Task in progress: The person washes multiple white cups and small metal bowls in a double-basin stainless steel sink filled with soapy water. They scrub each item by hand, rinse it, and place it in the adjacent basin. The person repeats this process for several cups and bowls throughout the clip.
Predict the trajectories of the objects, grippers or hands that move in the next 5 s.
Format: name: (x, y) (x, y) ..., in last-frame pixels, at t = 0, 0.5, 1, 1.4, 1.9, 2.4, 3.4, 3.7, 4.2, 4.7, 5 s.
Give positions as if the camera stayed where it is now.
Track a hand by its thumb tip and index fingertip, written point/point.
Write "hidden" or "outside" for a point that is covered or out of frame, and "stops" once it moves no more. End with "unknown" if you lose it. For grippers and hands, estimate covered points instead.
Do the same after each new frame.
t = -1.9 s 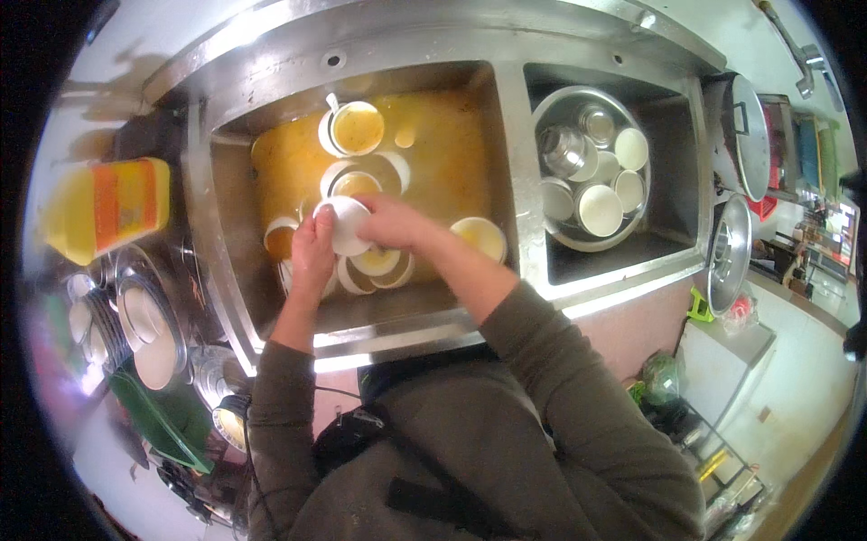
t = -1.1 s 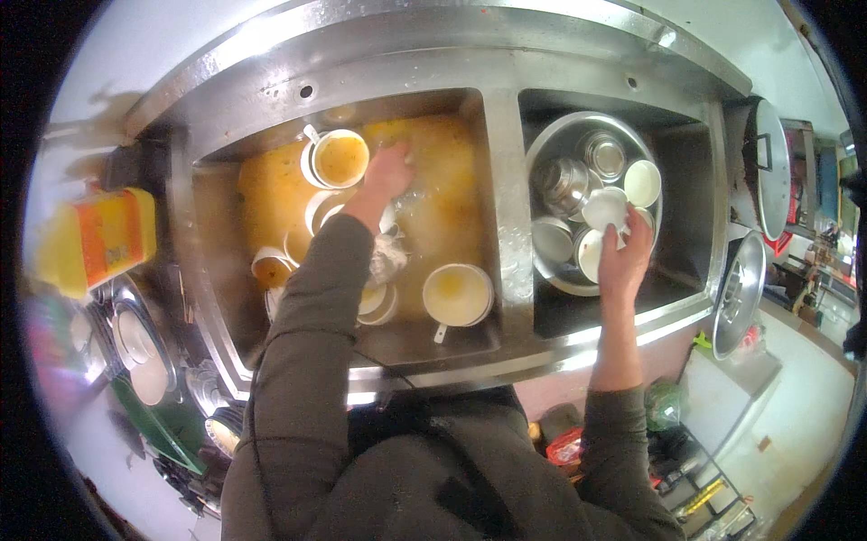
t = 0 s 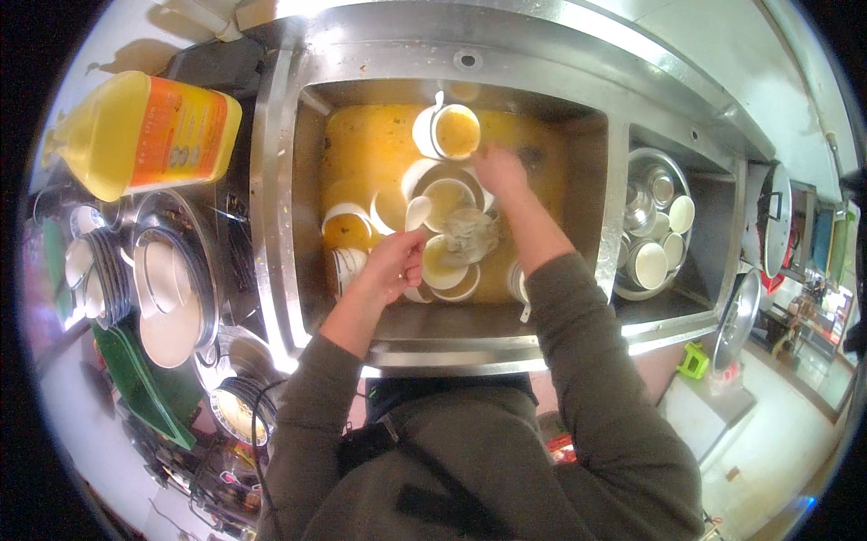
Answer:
gray dishcloth: (469, 235) (469, 235) (466, 227) (426, 235) (465, 192) (420, 228) (474, 247) (432, 263) (436, 264) (439, 265) (432, 274)
bunch of white soup spoons: (417, 216) (418, 224) (389, 242) (417, 257) (423, 229) (422, 215) (433, 254) (414, 258) (649, 211) hidden hidden
white soup spoon: (439, 101) (439, 101) (439, 101) (439, 101) (439, 101) (439, 101) (439, 101) (439, 101) (439, 101) (416, 146) (405, 171)
left hand: (422, 235)/(418, 247) (426, 227)/(440, 234) (387, 261)/(401, 266) (427, 279)/(432, 279) (428, 265)/(434, 266) (419, 253)/(423, 258) (405, 266)/(401, 258) (387, 271)/(385, 269) (517, 241)/(517, 220) (412, 137)/(402, 132) (389, 186)/(383, 187)
right hand: (472, 158)/(476, 159) (441, 244)/(445, 243) (451, 239)/(468, 218) (426, 245)/(432, 222) (464, 191)/(472, 176) (430, 246)/(433, 229) (475, 261)/(472, 242) (437, 241)/(445, 237) (638, 216)/(655, 203) (615, 236)/(619, 213) (444, 262)/(439, 248)

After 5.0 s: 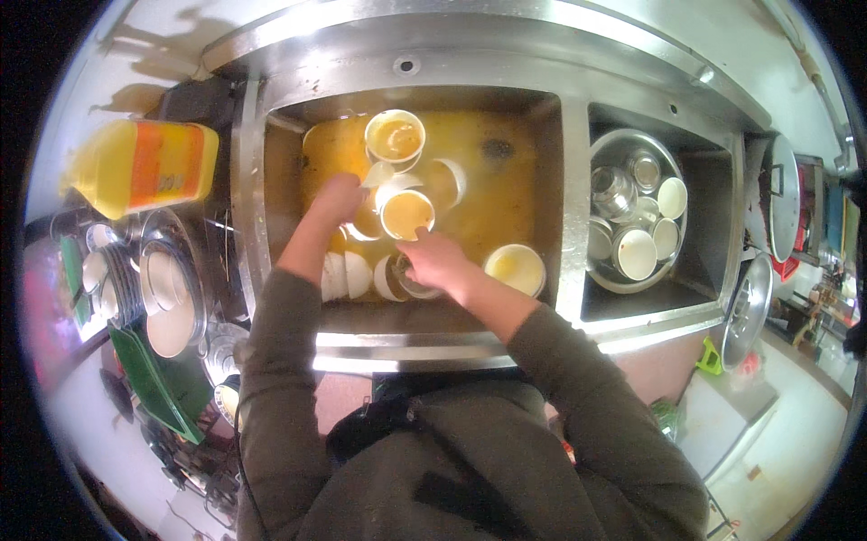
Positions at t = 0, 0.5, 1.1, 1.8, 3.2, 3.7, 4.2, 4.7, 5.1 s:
gray dishcloth: (412, 275) (448, 239) (408, 238) (496, 208) (416, 235) stops
white soup spoon: (375, 177) (328, 233) (376, 241) (369, 230) (464, 203) (645, 229) hidden hidden hidden
left hand: (362, 192)/(358, 194) (335, 256)/(334, 264) (384, 248)/(393, 251) (364, 255)/(376, 261) (443, 261)/(448, 259) (496, 217)/(500, 208) (475, 245)/(478, 239) (468, 279)/(475, 268) (428, 234)/(429, 225)
right hand: (416, 261)/(412, 248) (447, 231)/(463, 221) (401, 234)/(406, 214) (461, 210)/(481, 192) (464, 213)/(460, 206) (643, 253)/(652, 239) (621, 226)/(622, 210) (580, 240)/(575, 224) (435, 250)/(450, 211)

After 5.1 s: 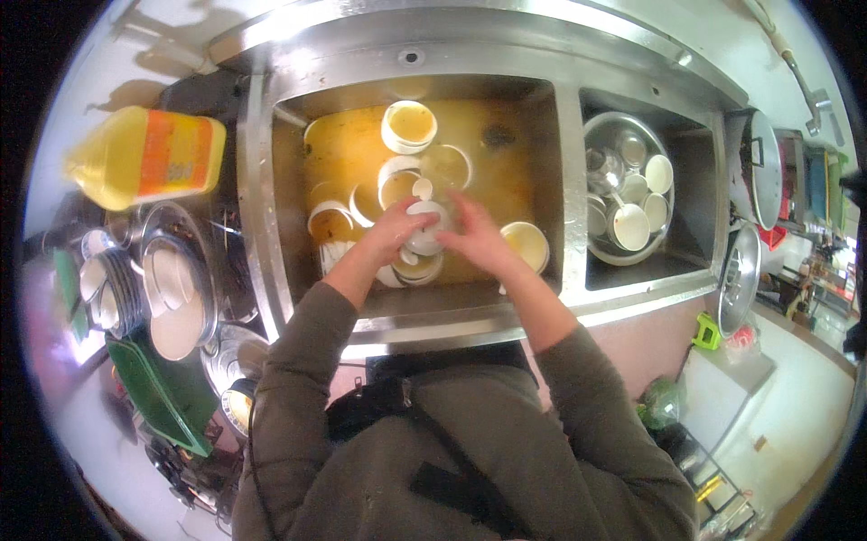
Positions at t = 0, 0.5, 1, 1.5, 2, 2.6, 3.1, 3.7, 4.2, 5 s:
gray dishcloth: (421, 220) (421, 220) (421, 220) (421, 220) (417, 222) (413, 223) (414, 222) (387, 219) (394, 199) (408, 206)
bunch of white soup spoons: (421, 192) (388, 248) (384, 237) (384, 242) (374, 244) (369, 236) (364, 228) (375, 235) (357, 206) (384, 250)
small white cup: (428, 227) (367, 234) (414, 222) stops
left hand: (435, 217)/(434, 209) (380, 216)/(387, 211) (373, 249)/(380, 224) (347, 216)/(327, 194) (356, 248)/(350, 240) (368, 256)/(373, 263) (367, 249)/(371, 252) (385, 245)/(387, 253) (367, 238)/(375, 244) (363, 269)/(362, 264)
right hand: (443, 232)/(453, 195) (432, 204)/(443, 189) (405, 209)/(412, 201) (389, 227)/(385, 231) (390, 239)/(388, 231) (402, 227)/(404, 214) (405, 231)/(403, 213) (383, 233)/(384, 216) (393, 208)/(396, 193) (402, 205)/(411, 194)

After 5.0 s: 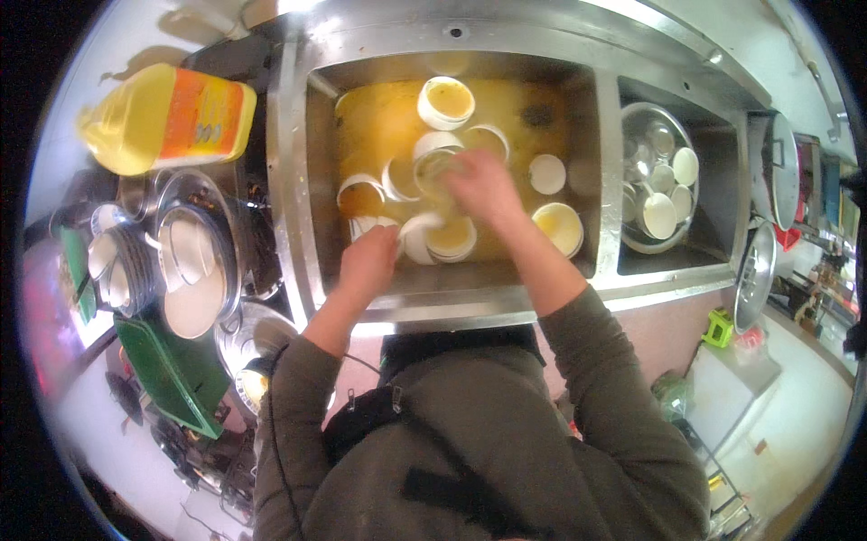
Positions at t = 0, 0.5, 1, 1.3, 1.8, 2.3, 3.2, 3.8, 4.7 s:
gray dishcloth: (440, 183) (425, 240) (420, 232) (418, 228) (414, 239) (501, 187) (471, 187) (500, 181) (485, 190)
bunch of white soup spoons: (419, 226) (422, 208) (651, 189) hidden hidden hidden hidden hidden hidden
small white cup: (547, 173) (547, 173) (547, 173) (538, 172) (372, 190) (396, 219) (445, 203) (522, 137) (628, 195)
left hand: (396, 244)/(395, 239) (395, 244)/(396, 233) (525, 166)/(521, 149) (518, 169)/(515, 160) (367, 200)/(361, 185) (397, 226)/(398, 196) (431, 190)/(436, 193) (487, 147)/(495, 172) (472, 204)/(466, 199)
right hand: (441, 179)/(450, 169) (439, 201)/(451, 178) (657, 185)/(669, 172) (648, 202)/(652, 187) (430, 250)/(412, 233) (482, 207)/(489, 193) (462, 194)/(463, 175) (519, 149)/(525, 144) (507, 172)/(512, 158)

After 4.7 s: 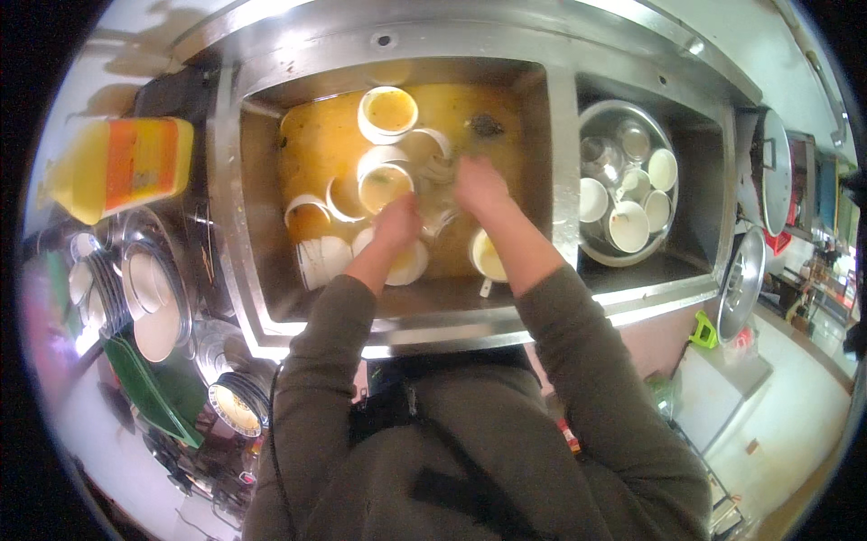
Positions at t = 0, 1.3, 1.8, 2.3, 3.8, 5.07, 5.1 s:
gray dishcloth: (438, 203) (401, 198) (441, 252) (440, 196) (354, 210) (449, 215) (449, 215)
small white cup: hidden (388, 190) (425, 219) (587, 157) hidden hidden hidden
small white cup: hidden hidden hidden hidden (347, 200) (638, 197) (639, 200)
left hand: (423, 218)/(418, 212) (383, 195)/(401, 193) (410, 205)/(410, 214) (395, 196)/(372, 179) (353, 203)/(376, 199) (393, 203)/(373, 188) (393, 205)/(374, 190)
right hand: (456, 185)/(463, 169) (387, 227)/(396, 219) (429, 225)/(424, 202) (577, 170)/(593, 157) (365, 225)/(367, 206) (646, 191)/(659, 186) (648, 195)/(662, 188)

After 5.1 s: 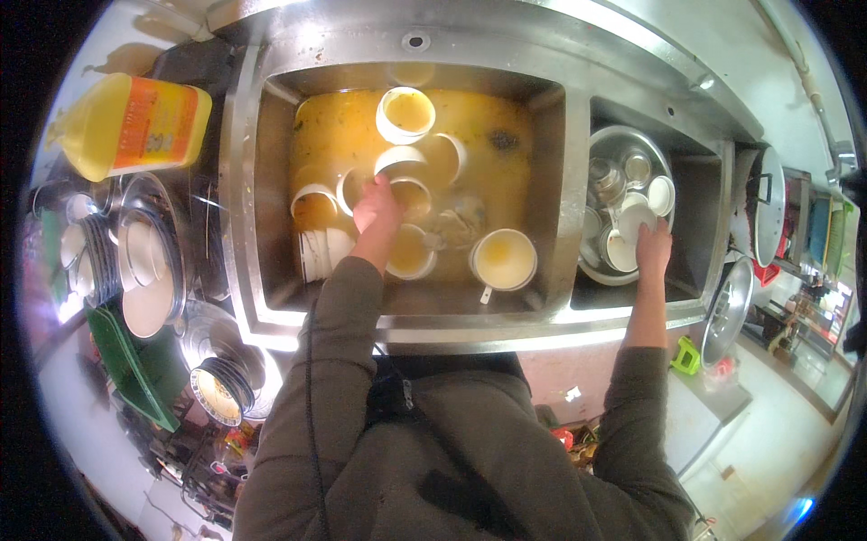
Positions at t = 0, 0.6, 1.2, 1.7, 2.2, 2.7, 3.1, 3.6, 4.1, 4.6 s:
gray dishcloth: (458, 225) (458, 225) (461, 200) (434, 221) (444, 224) (492, 182) (501, 162) stops
small white cup: hidden hidden (376, 234) (401, 215) (427, 193) (510, 137) (644, 218) (635, 207) (623, 193) (623, 193)
bunch of white soup spoons: hidden hidden hidden hidden hidden hidden hidden (459, 227) (411, 177) (368, 197)
left hand: (398, 205)/(381, 189) (380, 192)/(376, 185) (380, 202)/(386, 205) (393, 190)/(401, 189) (418, 189)/(420, 196) (481, 137)/(490, 168) (447, 223)/(442, 221) (442, 230)/(438, 226) (407, 194)/(412, 183) (377, 211)/(388, 220)
right hand: (647, 219)/(660, 213) (385, 209)/(391, 181) (427, 217)/(441, 194) (440, 212)/(437, 196) (436, 194)/(438, 173) (514, 143)/(516, 141) (645, 219)/(648, 227) (628, 207)/(641, 189) (404, 208)/(404, 210) (376, 228)/(374, 235)

